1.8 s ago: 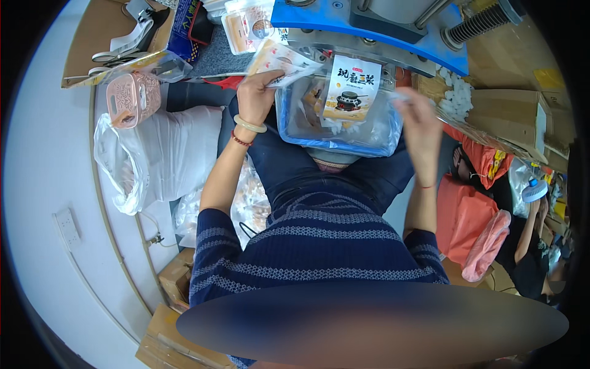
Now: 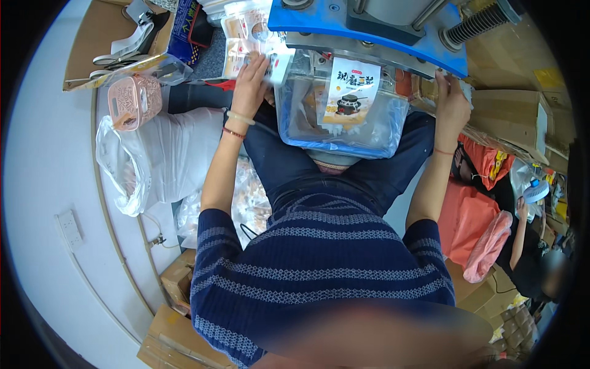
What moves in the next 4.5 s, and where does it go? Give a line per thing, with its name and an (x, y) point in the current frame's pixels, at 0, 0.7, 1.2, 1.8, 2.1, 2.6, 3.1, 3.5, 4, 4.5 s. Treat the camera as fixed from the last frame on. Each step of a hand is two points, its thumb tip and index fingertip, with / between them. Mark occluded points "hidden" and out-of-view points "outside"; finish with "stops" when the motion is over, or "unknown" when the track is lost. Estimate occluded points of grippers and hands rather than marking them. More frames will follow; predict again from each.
white printed soy milk pouch: (270, 65) (340, 116) (355, 96) (356, 92) (356, 92) hidden hidden hidden hidden hidden
white printed soy milk pouch: hidden hidden hidden (277, 44) (275, 68) (335, 105) (346, 110) (344, 123) (351, 97) (352, 91)
white printed soy milk pouch: hidden hidden hidden hidden hidden (273, 44) (273, 44) (273, 44) (273, 44) (280, 62)
small white plastic spout: hidden hidden hidden hidden (430, 95) (363, 89) (370, 85) (370, 99) hidden hidden
left hand: (271, 75)/(272, 57) (335, 114)/(337, 110) (348, 79)/(353, 79) (299, 51)/(288, 23) (274, 81)/(279, 67) (328, 108)/(331, 106) (339, 112)/(340, 110) (343, 122)/(347, 119) (346, 85)/(350, 84) (274, 77)/(283, 63)
right hand: (441, 84)/(445, 82) (368, 100)/(368, 88) (436, 73)/(437, 65) (433, 81)/(443, 67) (428, 97)/(431, 88) (363, 95)/(362, 82) (369, 89)/(367, 78) (371, 103)/(369, 93) (429, 87)/(431, 80) (440, 94)/(445, 88)

